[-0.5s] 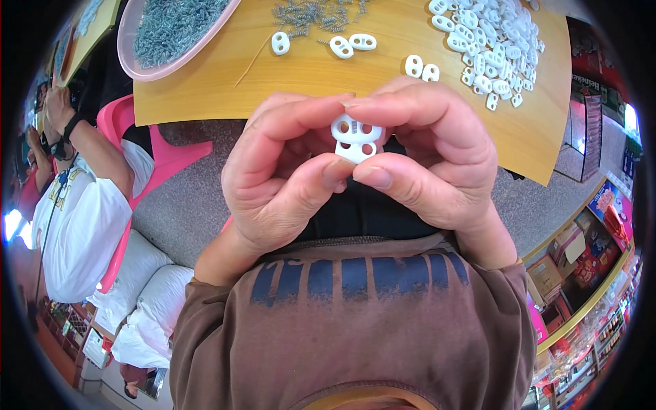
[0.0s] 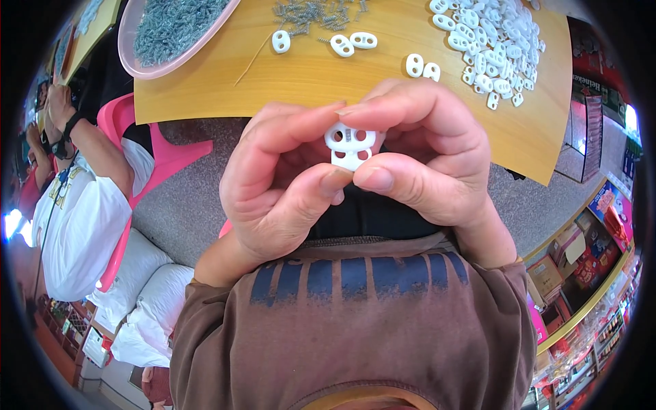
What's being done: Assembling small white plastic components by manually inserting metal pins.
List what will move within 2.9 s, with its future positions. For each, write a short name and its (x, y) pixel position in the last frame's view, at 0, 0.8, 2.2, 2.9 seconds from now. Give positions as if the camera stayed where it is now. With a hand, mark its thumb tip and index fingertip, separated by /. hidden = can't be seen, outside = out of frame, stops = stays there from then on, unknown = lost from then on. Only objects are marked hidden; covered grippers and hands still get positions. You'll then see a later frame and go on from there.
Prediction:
white plastic cord lock with spring: (351, 146) (329, 167) (363, 121) (366, 61)
left hand: (341, 178)/(330, 110) (326, 188)/(315, 138) (352, 157)/(346, 98) (343, 56)/(353, 42)
right hand: (367, 187)/(349, 123) (349, 188)/(332, 150) (388, 147)/(368, 91) (390, 109)/(386, 68)

